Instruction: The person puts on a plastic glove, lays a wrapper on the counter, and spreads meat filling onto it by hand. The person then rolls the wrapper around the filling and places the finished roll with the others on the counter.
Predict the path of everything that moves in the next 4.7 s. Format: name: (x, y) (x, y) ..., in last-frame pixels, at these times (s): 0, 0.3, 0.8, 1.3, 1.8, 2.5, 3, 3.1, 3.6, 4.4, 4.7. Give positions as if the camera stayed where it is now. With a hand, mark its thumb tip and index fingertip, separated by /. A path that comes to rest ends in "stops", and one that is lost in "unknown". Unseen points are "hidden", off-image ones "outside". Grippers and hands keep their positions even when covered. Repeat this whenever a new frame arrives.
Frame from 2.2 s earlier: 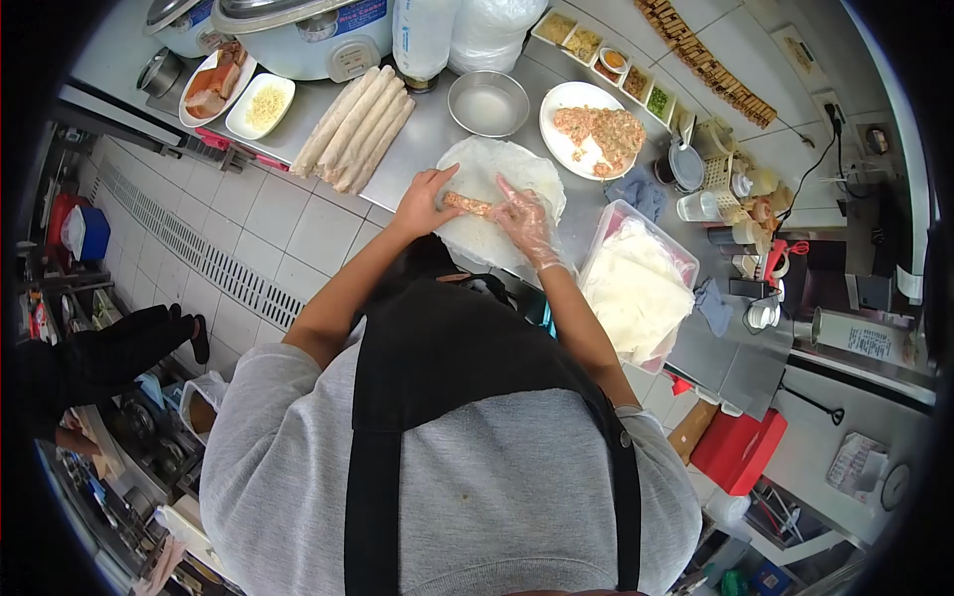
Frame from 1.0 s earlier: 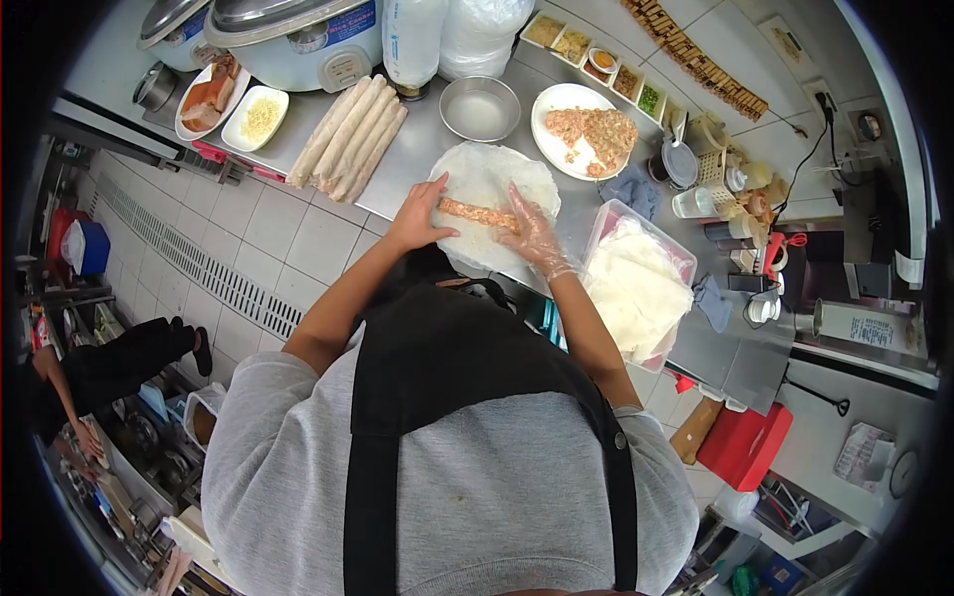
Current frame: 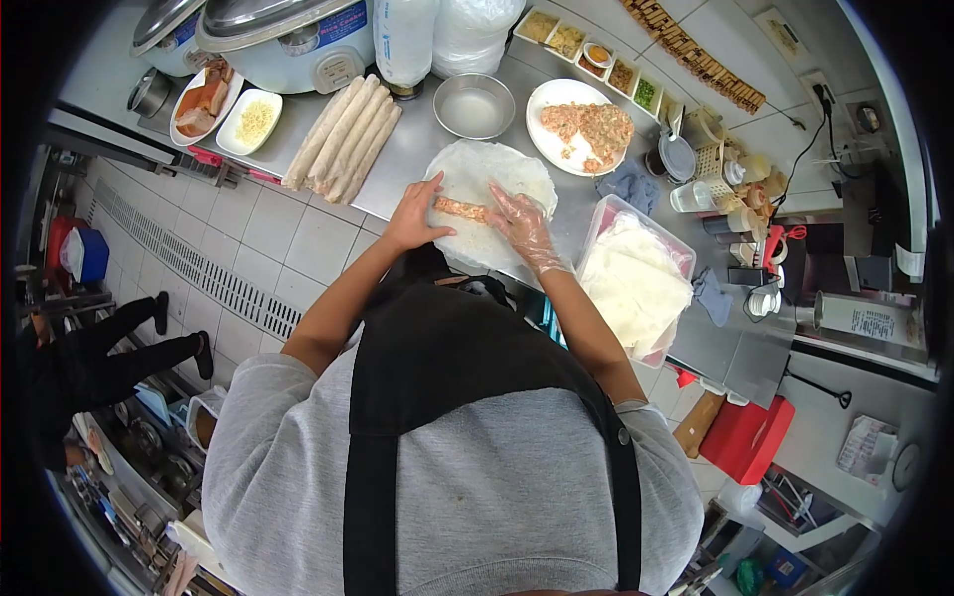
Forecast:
small lump of minced meat: (592, 164) (592, 164) (592, 164) (592, 164) (592, 164) (592, 164) (592, 164) (592, 164) (592, 164) (566, 154) (548, 178)
right hand: (489, 219)/(486, 185) (485, 221)/(478, 179) (490, 230)/(487, 180) (505, 234)/(514, 182) (491, 226)/(494, 175) (520, 233)/(527, 184) (516, 227)/(521, 185) (515, 230)/(517, 187) (516, 236)/(518, 192) (557, 170)/(564, 157) (549, 184)/(543, 174)

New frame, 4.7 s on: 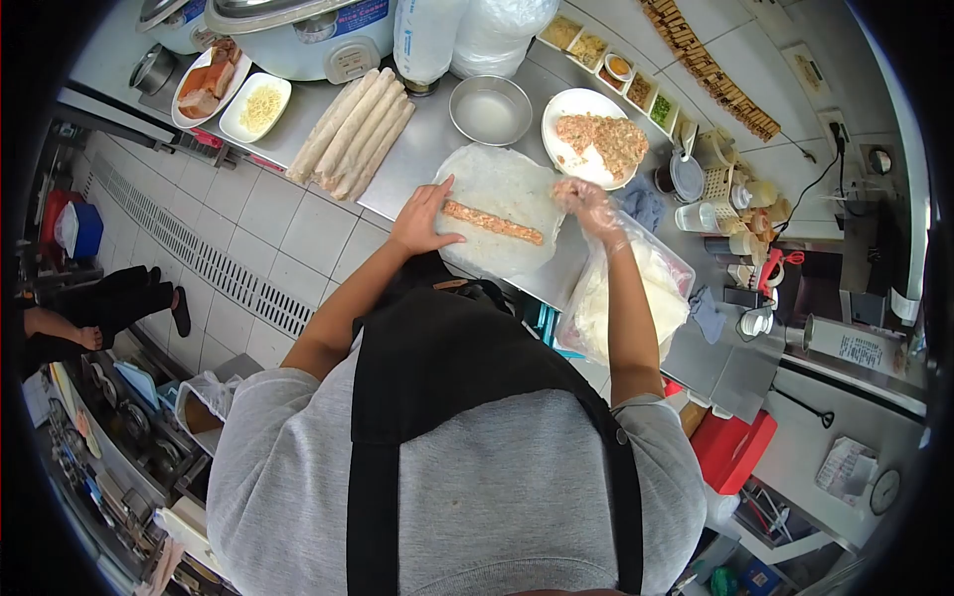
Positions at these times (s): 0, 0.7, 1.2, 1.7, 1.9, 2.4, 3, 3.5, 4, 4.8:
small lump of minced meat: (562, 192) (542, 242) hidden hidden hidden hidden hidden hidden hidden hidden
left hand: (461, 240)/(452, 175) (443, 179)/(428, 161) (448, 173)/(441, 154) (439, 188)/(434, 162) stops
right hand: (561, 197)/(555, 186) (540, 244)/(542, 235) (533, 243)/(541, 224) (531, 250)/(537, 231) (531, 242)/(536, 229) (528, 244)/(533, 237) (530, 252)/(538, 232) (542, 247)/(546, 233) (528, 246)/(531, 229) (550, 243)/(551, 236)

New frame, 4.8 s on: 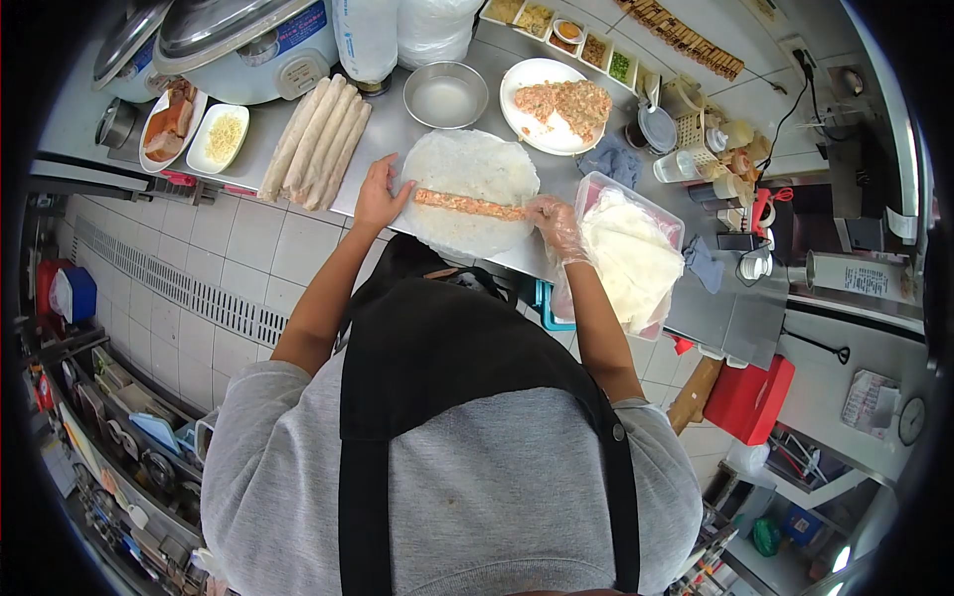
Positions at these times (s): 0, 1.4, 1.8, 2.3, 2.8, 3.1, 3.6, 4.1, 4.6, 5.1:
left hand: (411, 184)/(396, 154) (412, 186)/(396, 155) (412, 186)/(395, 154) (413, 186)/(396, 153) (397, 175)/(389, 151) (389, 194)/(381, 169) (362, 222)/(354, 207) (420, 197)/(415, 191) (463, 214)/(472, 177) (444, 209)/(454, 166)
right hand: (528, 215)/(528, 208) (523, 234)/(503, 207) (521, 231)/(511, 209) (512, 230)/(509, 193) (520, 228)/(515, 189) (527, 153)/(534, 125) (480, 145)/(478, 142) (428, 181)/(425, 175) (472, 215)/(472, 183) (480, 215)/(473, 183)

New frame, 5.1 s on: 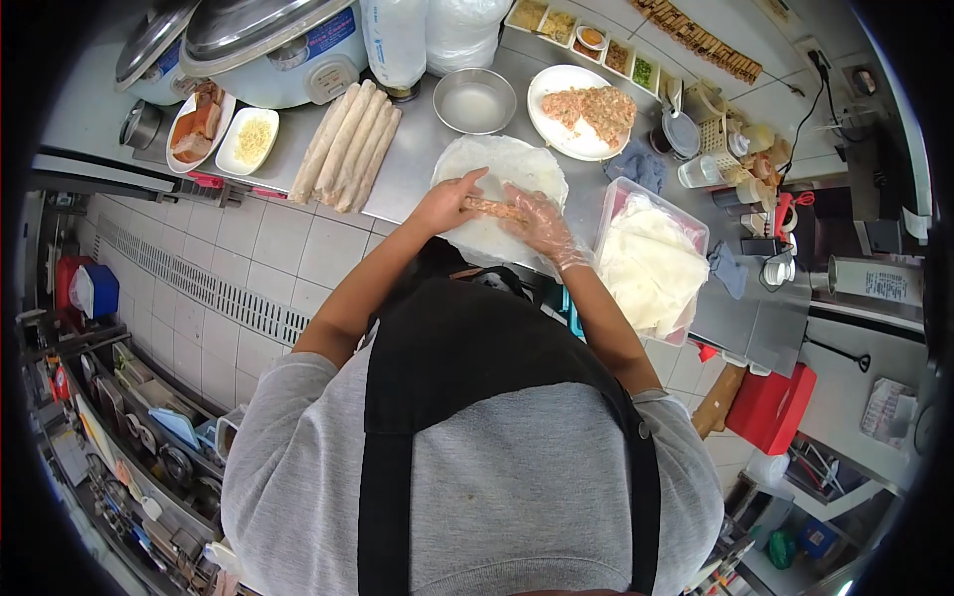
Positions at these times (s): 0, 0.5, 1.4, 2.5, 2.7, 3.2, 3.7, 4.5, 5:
round white wrapper: (499, 198) (499, 198) (499, 198) (499, 198) (499, 198) (499, 198) (499, 198) (499, 198) (507, 177)
left hand: (475, 213)/(484, 171) (447, 205)/(445, 168) (462, 212)/(466, 195) (450, 226)/(449, 167) (439, 230)/(443, 194) (460, 214)/(458, 171) (503, 221)/(517, 175) (454, 242)/(459, 235) (476, 173)/(477, 169)
right hand: (511, 219)/(504, 188) (480, 205)/(469, 187) (530, 231)/(543, 178) (549, 231)/(555, 188) (551, 226)/(555, 185) (551, 222)/(568, 177) (521, 225)/(526, 179) (547, 236)/(556, 190) (549, 214)/(557, 203)

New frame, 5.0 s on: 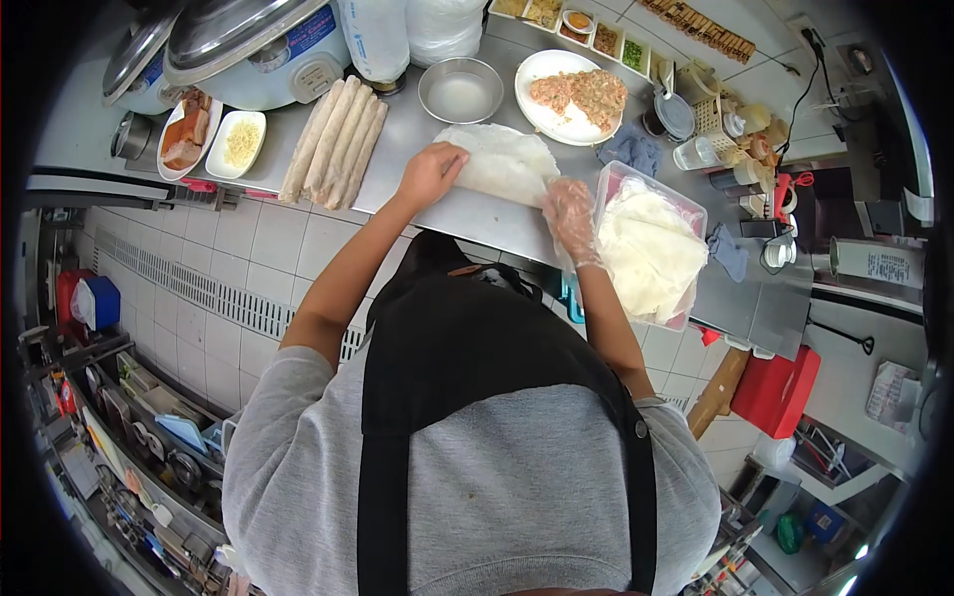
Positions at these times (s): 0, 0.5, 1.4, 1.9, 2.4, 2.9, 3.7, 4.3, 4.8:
round white wrapper: (496, 165) (491, 162) (486, 178) (486, 181) (485, 179) (506, 175) (491, 188) stops
strip of minced meat filling: hidden hidden (483, 205) (486, 207) (489, 209) (503, 199) (499, 194) (495, 193) (490, 191)
left hand: (464, 163)/(465, 159) (482, 198)/(502, 152) (430, 183)/(446, 152) (433, 182)/(454, 167) (458, 189)/(470, 174) (472, 177)/(474, 165) (480, 195)/(486, 170) (476, 208)/(487, 182) (473, 192)/(478, 177)
right hand: (540, 201)/(549, 190) (514, 204)/(523, 173) (514, 216)/(514, 198) (516, 182)/(521, 171) (530, 178)/(536, 167) (539, 163)/(552, 162) (527, 165)/(546, 149) (507, 159)/(510, 153) (489, 191)/(489, 185)

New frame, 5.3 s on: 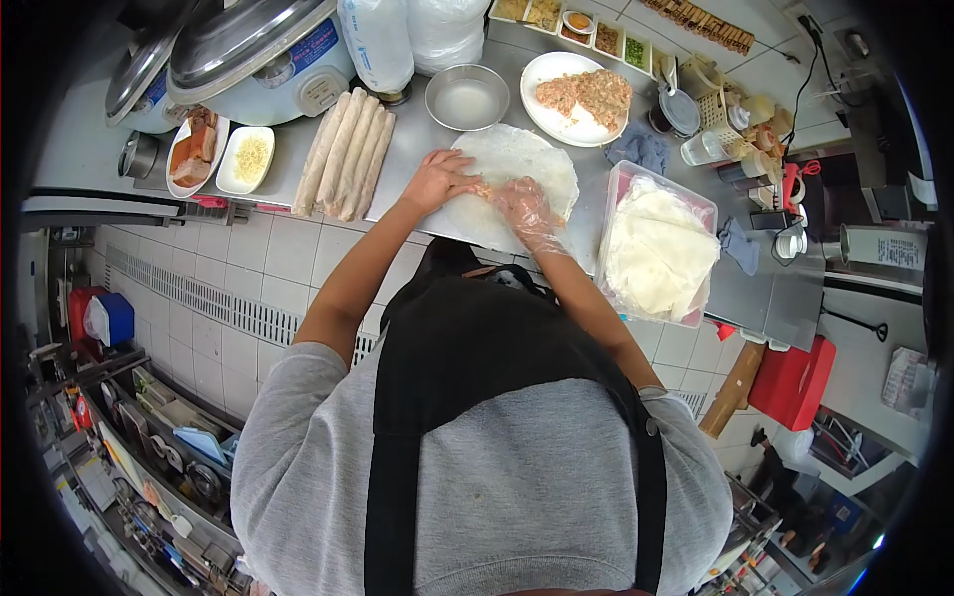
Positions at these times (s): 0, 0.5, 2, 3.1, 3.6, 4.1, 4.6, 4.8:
round white wrapper: (504, 186) (504, 186) (504, 186) (504, 186) (506, 188) (520, 173) (513, 162) (512, 163)
strip of minced meat filling: (496, 197) (497, 197) (505, 197) (501, 198) (502, 198) (517, 198) (519, 188) (512, 189)
left hand: (471, 192)/(477, 177) (465, 189)/(475, 163) (485, 199)/(500, 156) (465, 230)/(474, 211) (457, 234)/(461, 227) (493, 168)/(490, 164) (506, 189)/(524, 153) (488, 197)/(508, 151)
right hand: (497, 198)/(499, 193) (474, 192)/(481, 183) (523, 220)/(539, 167) (535, 209)/(542, 175) (558, 211)/(579, 183) (542, 227)/(561, 206) (539, 202)/(549, 180) (526, 209)/(537, 177)

